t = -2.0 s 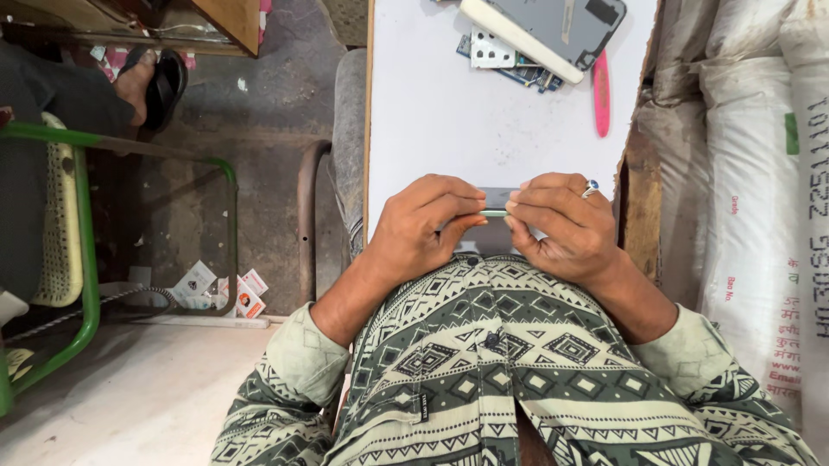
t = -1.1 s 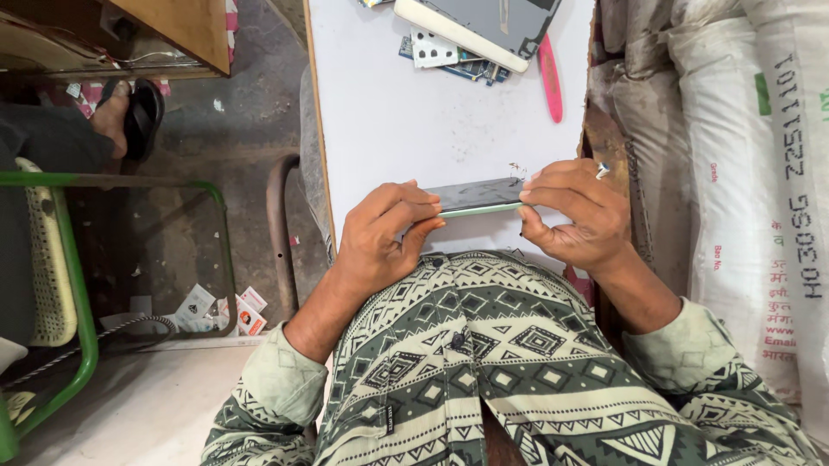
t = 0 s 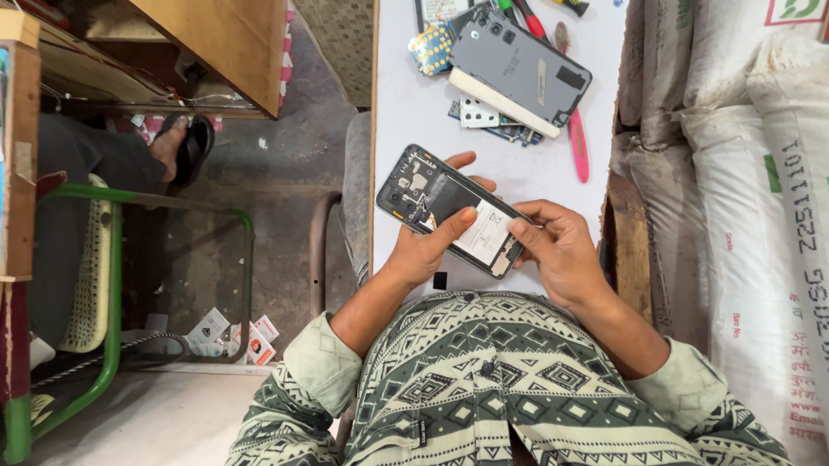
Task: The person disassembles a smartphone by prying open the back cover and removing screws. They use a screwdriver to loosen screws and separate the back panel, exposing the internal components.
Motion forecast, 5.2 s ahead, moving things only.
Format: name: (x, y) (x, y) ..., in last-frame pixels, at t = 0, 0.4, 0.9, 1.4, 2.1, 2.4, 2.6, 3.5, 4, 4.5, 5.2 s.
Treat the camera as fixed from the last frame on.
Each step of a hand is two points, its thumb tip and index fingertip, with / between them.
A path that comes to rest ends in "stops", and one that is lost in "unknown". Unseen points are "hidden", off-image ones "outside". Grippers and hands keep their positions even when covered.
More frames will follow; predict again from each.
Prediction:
mint-green smartphone without back cover: (453, 212) (451, 221) (457, 217) (425, 201) (404, 194) (428, 190) (420, 187) (420, 171) (422, 169) (424, 181) (452, 215)
left hand: (473, 215)/(466, 159) (470, 220)/(470, 183) (475, 216)/(475, 181) (434, 185)/(437, 177) (402, 178)/(406, 173) (429, 174)/(433, 166) (423, 170)/(425, 178) (420, 148)/(418, 136) (427, 151)/(416, 138) (428, 167)/(417, 151) (463, 205)/(467, 179)
right hand: (515, 224)/(505, 217) (491, 230)/(505, 221) (492, 229)/(506, 225) (588, 209)/(617, 174) (602, 176)/(623, 138) (602, 162)/(634, 126) (598, 164)/(635, 126) (583, 152)/(608, 109) (581, 137)/(606, 96) (590, 153)/(608, 118) (528, 213)/(538, 191)

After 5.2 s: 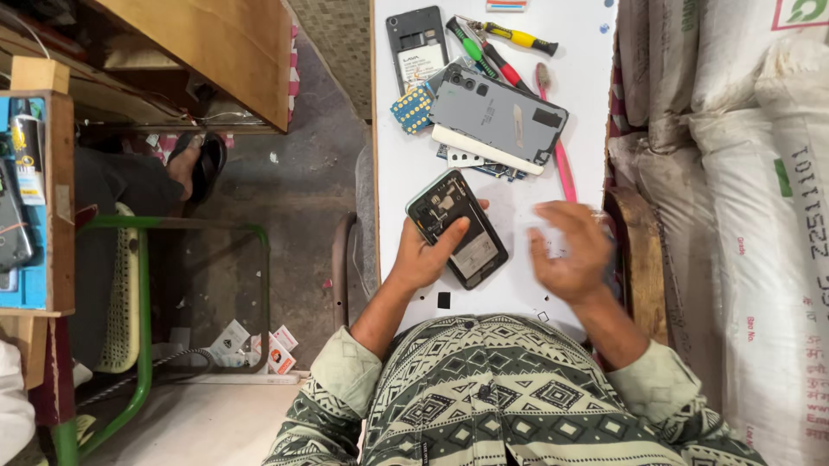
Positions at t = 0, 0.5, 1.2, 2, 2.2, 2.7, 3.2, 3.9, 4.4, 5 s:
mint-green smartphone without back cover: (457, 229) (458, 227) (453, 226) (462, 295) (470, 262) (475, 249) (467, 259) (472, 260) (479, 261) (481, 261)
left hand: (468, 220)/(470, 193) (465, 214)/(443, 159) (458, 212)/(467, 192) (472, 242)/(516, 221) (423, 220)/(478, 207) (459, 255)/(457, 237) (463, 264)/(457, 252) (463, 267)/(458, 249) (460, 268)/(452, 244) (456, 266)/(450, 248)
right hand: (532, 226)/(541, 205) (486, 221)/(485, 204) (489, 228)/(489, 237) (481, 284)/(480, 260) (498, 259)/(506, 238) (485, 253)/(493, 233) (475, 267)/(481, 250) (480, 269)/(489, 249) (494, 267)/(503, 248) (515, 269)/(520, 247)

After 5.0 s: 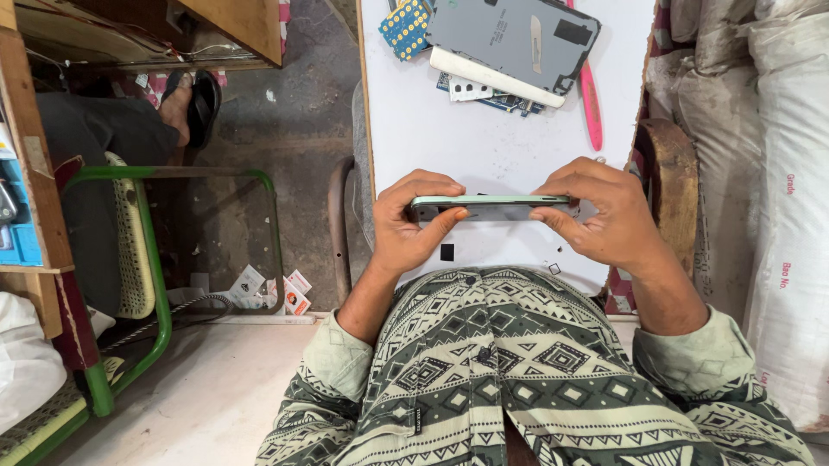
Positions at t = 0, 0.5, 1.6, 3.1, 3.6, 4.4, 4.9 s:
mint-green smartphone without back cover: (492, 207) (465, 166) (463, 173) (464, 184) (471, 184) (482, 184) (473, 182)
left hand: (464, 213)/(458, 193) (489, 196)/(378, 124) (504, 201)/(411, 116) (501, 205)/(423, 112) (505, 212)/(429, 115) (510, 224)/(438, 118) (505, 216)/(434, 115)
right hand: (531, 215)/(536, 191) (507, 212)/(516, 189) (515, 219)/(503, 195) (497, 198)/(490, 145) (499, 183)/(492, 148) (515, 177)/(514, 156) (508, 188)/(498, 145)

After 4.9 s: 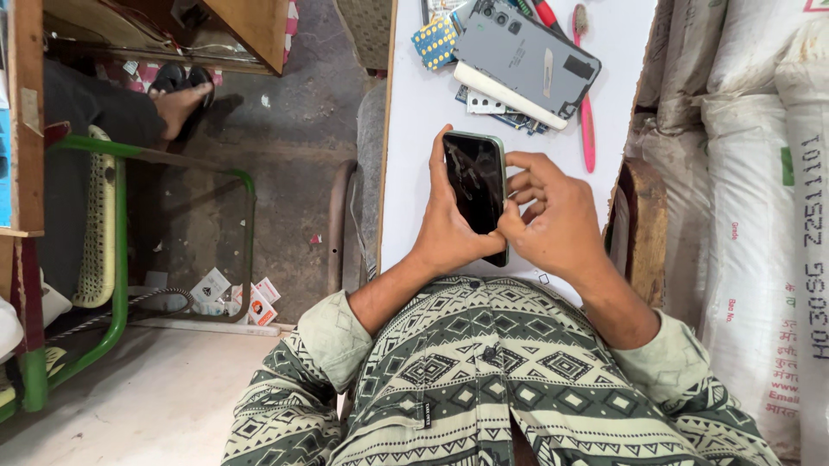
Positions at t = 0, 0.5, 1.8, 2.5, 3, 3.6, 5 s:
mint-green smartphone without back cover: (477, 194) (478, 189) (489, 182) (475, 192) (475, 198) (467, 197) (506, 191)
left hand: (504, 230)/(446, 127) (503, 232)/(446, 132) (514, 218)/(452, 124) (495, 214)/(433, 129) (500, 215)/(436, 132) (498, 213)/(435, 126) (487, 196)/(483, 181)
right hand: (509, 203)/(504, 161) (500, 209)/(506, 180) (521, 200)/(522, 177) (508, 221)/(500, 198) (509, 230)/(500, 205) (497, 223)/(494, 200) (531, 204)/(528, 188)

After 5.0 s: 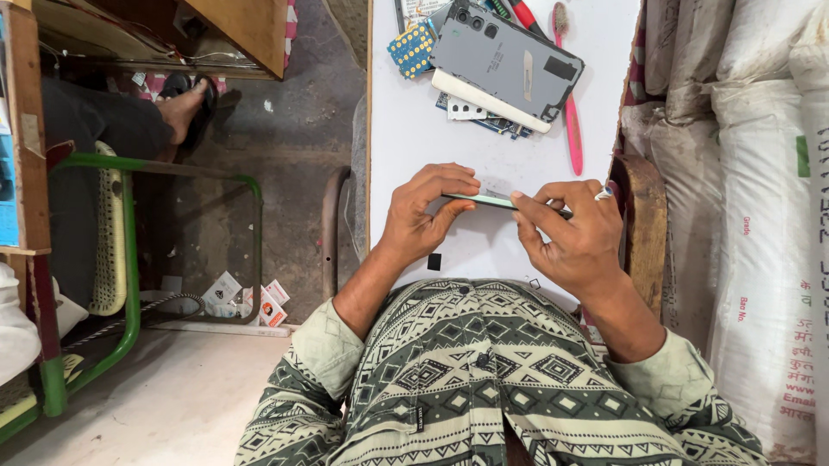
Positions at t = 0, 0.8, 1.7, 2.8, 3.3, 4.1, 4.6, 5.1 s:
mint-green smartphone without back cover: (495, 201) (494, 204) (475, 174) (483, 177) (466, 163) (425, 172) (429, 178) (448, 185)
left hand: (476, 206)/(471, 191) (484, 227)/(482, 194) (489, 194)/(501, 155) (501, 198)/(491, 168) (490, 181)/(478, 149) (450, 182)/(444, 155) (453, 188)/(448, 158) (466, 196)/(463, 162)
right hand: (522, 213)/(517, 197) (509, 215)/(512, 204) (507, 214)/(528, 198) (515, 198)/(509, 205) (531, 186)/(527, 192) (485, 413)/(455, 400) (520, 424)/(467, 381) outside

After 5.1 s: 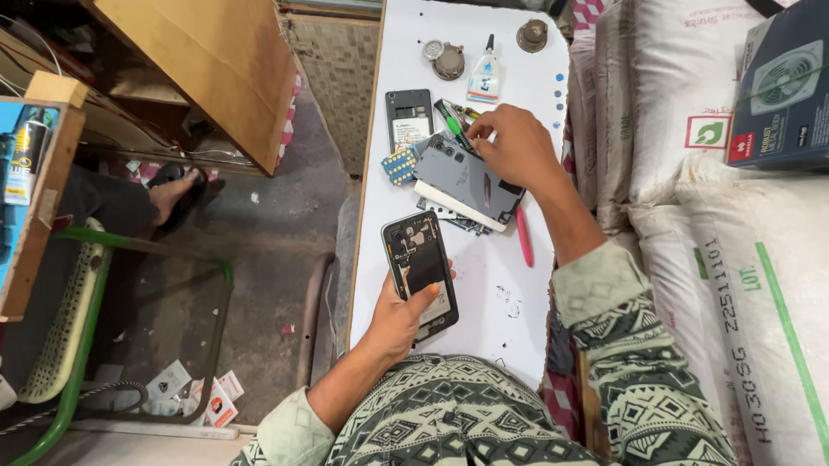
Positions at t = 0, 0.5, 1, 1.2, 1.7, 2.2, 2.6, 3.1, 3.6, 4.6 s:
green-handled screwdriver: (452, 123) (452, 123) (450, 120) (462, 108) (542, 67) (456, 100) (485, 68) (454, 108) (452, 117) (452, 117)
right hand: (477, 143)/(472, 137) (480, 135)/(471, 128) (460, 135)/(469, 131) (464, 119)/(472, 114) (537, 64)/(538, 59) (457, 113)/(462, 95) (482, 80)/(488, 57) (456, 123)/(463, 104) (476, 136)/(478, 110) (468, 118)/(477, 104)

